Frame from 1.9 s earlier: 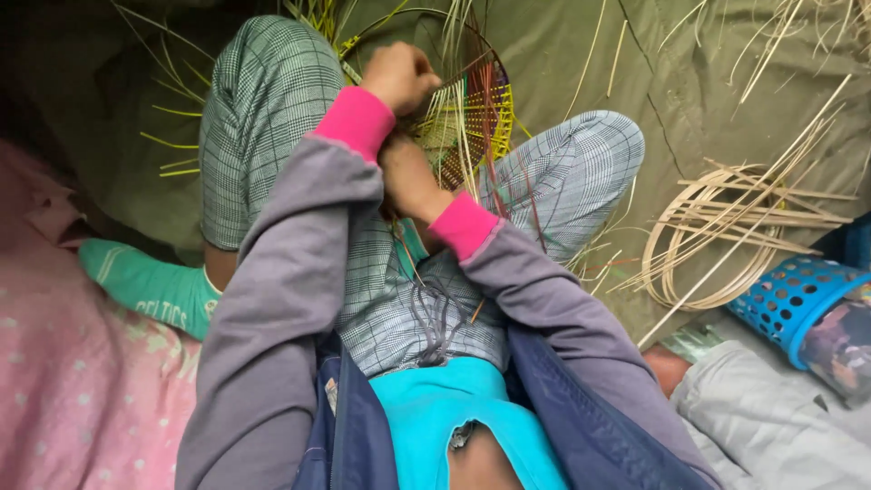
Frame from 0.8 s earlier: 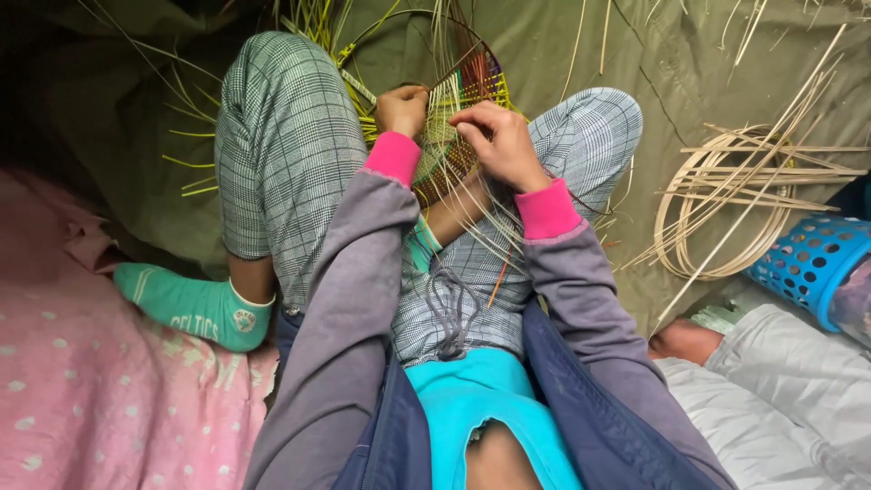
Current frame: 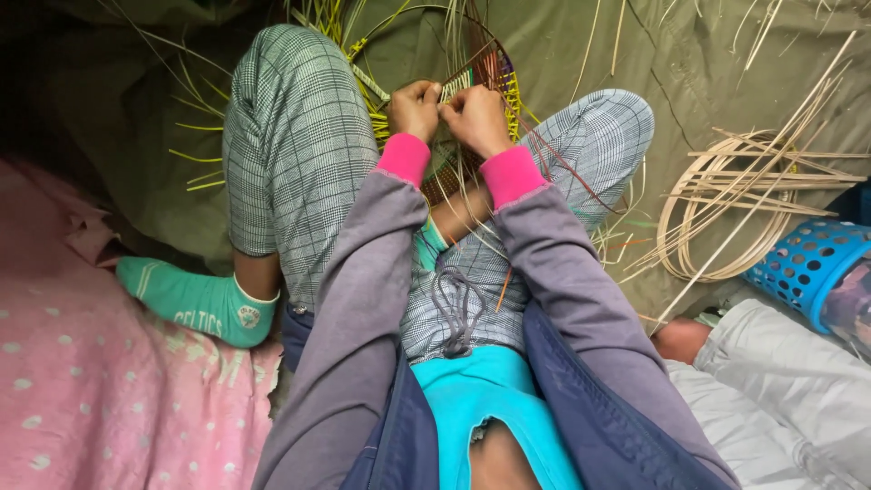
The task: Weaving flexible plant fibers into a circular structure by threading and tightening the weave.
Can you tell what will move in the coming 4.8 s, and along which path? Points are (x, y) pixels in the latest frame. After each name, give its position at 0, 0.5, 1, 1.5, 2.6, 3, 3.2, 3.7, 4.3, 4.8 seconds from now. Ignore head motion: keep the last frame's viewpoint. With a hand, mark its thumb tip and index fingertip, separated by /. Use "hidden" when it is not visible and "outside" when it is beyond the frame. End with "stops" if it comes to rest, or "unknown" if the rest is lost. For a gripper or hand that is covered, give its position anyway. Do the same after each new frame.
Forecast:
right hand: (447, 110)/(455, 116) (443, 115)/(448, 114) (463, 112)/(451, 108) (450, 62)/(439, 64) (445, 71)/(443, 63) (450, 88)/(449, 82) (457, 153)/(454, 147) (477, 90)/(480, 89) (455, 94)/(449, 98) (450, 106)/(447, 115)

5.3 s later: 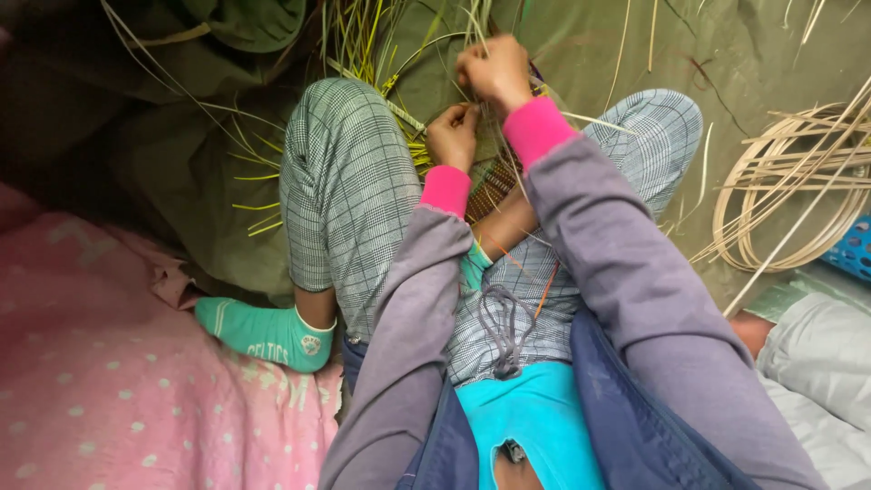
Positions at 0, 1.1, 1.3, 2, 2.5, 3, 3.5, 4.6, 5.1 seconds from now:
left hand: (474, 110)/(469, 109) (473, 98)/(470, 99) (473, 102)/(472, 105) (469, 111)/(468, 107) (469, 101)/(472, 103) (470, 101)/(453, 112) (476, 101)/(471, 101) (477, 98)/(461, 100) (481, 89)/(474, 83)
right hand: (464, 64)/(459, 69) (484, 144)/(481, 126) (484, 79)/(484, 79) (461, 55)/(457, 64) (477, 89)/(475, 81) (487, 142)/(491, 139) (495, 126)/(494, 117) (494, 113)/(490, 120) (471, 39)/(464, 45)

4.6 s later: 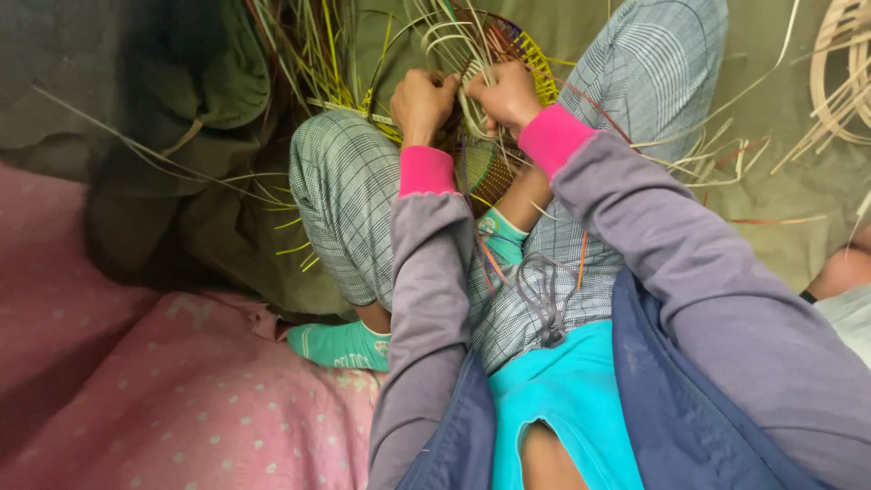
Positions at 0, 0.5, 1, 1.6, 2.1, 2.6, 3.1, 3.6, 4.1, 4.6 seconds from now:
left hand: (453, 79)/(441, 87) (453, 70)/(446, 66) (453, 74)/(437, 86) (453, 70)/(444, 76) (450, 70)/(438, 74) (450, 68)/(441, 73) (461, 77)/(440, 86) (449, 72)/(437, 84) (450, 71)/(436, 91) (460, 71)/(448, 80)
right hand: (472, 89)/(471, 98) (423, 25)/(421, 33) (434, 63)/(436, 59) (461, 63)/(467, 70) (451, 53)/(442, 44) (461, 73)/(483, 59) (437, 44)/(439, 46) (442, 61)/(442, 49) (475, 82)/(487, 74) (422, 25)/(421, 34)

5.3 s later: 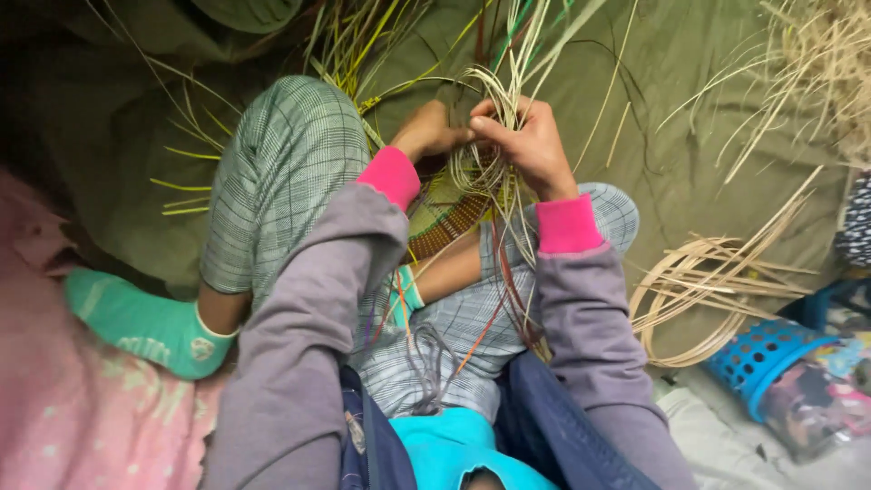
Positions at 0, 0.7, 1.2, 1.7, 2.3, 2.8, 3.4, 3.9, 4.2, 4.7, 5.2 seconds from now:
round woven fiber basket with loose strands: (446, 166) (451, 158) (458, 151) (447, 154) (452, 149) (463, 150) (464, 150) (460, 155) stops
left hand: (467, 141)/(443, 129) (472, 127)/(453, 129) (472, 132)/(452, 128) (476, 121)/(470, 116) (480, 123)/(458, 118) (487, 123)/(460, 120) (485, 117)/(460, 111) (489, 128)/(464, 118) (474, 113)/(473, 120) (487, 122)/(466, 130) (486, 122)/(475, 120)
right hand: (478, 125)/(476, 116) (486, 124)/(480, 121) (477, 144)/(488, 146) (478, 45)/(478, 42) (478, 92)/(484, 94) (490, 81)/(484, 85) (486, 108)/(489, 93) (512, 104)/(505, 104) (498, 104)/(501, 104) (507, 83)/(499, 81) (509, 120)/(514, 109)

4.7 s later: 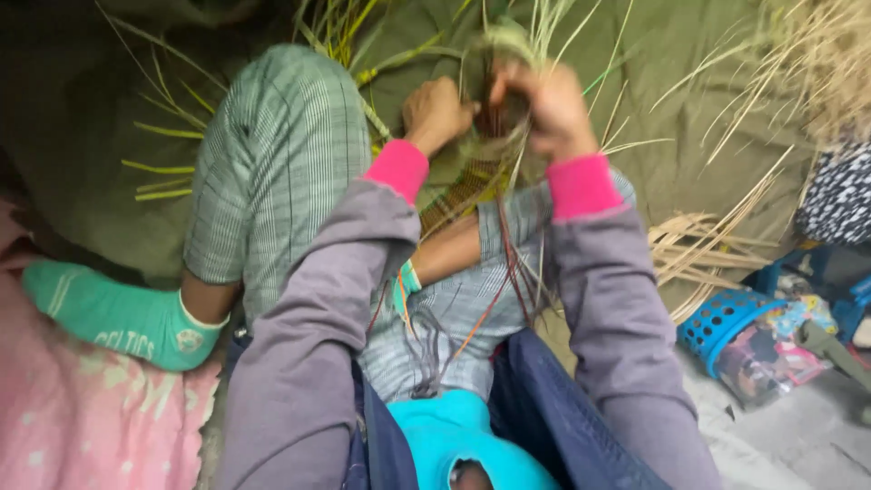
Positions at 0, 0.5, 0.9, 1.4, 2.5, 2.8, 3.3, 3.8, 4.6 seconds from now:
left hand: (471, 110)/(447, 114) (471, 109)/(459, 105) (484, 109)/(452, 99) (476, 115)/(456, 95) (475, 106)/(458, 97) (480, 116)/(455, 102) (470, 116)/(456, 111) (480, 101)/(460, 85) (486, 120)/(461, 111)
right hand: (510, 75)/(501, 71) (499, 113)/(505, 102) (492, 80)/(488, 60) (500, 86)/(505, 89) (482, 96)/(489, 85) (503, 91)/(502, 84) (496, 96)/(489, 99) (488, 97)/(498, 88) (511, 111)/(509, 95)

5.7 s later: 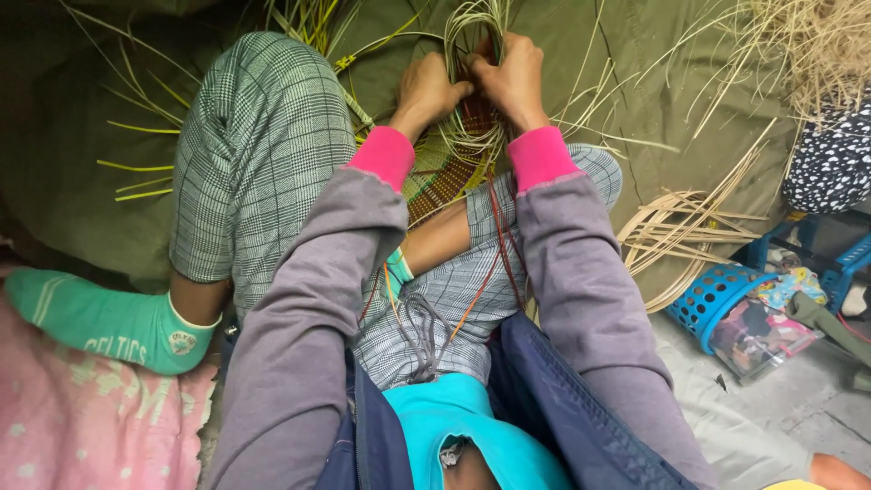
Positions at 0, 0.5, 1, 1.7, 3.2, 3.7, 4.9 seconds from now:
right hand: (478, 62)/(482, 59) (478, 65)/(487, 65) (483, 82)/(484, 73) (482, 70)/(478, 67) (476, 109)/(479, 118) (485, 38)/(485, 29) (478, 38)/(484, 33)

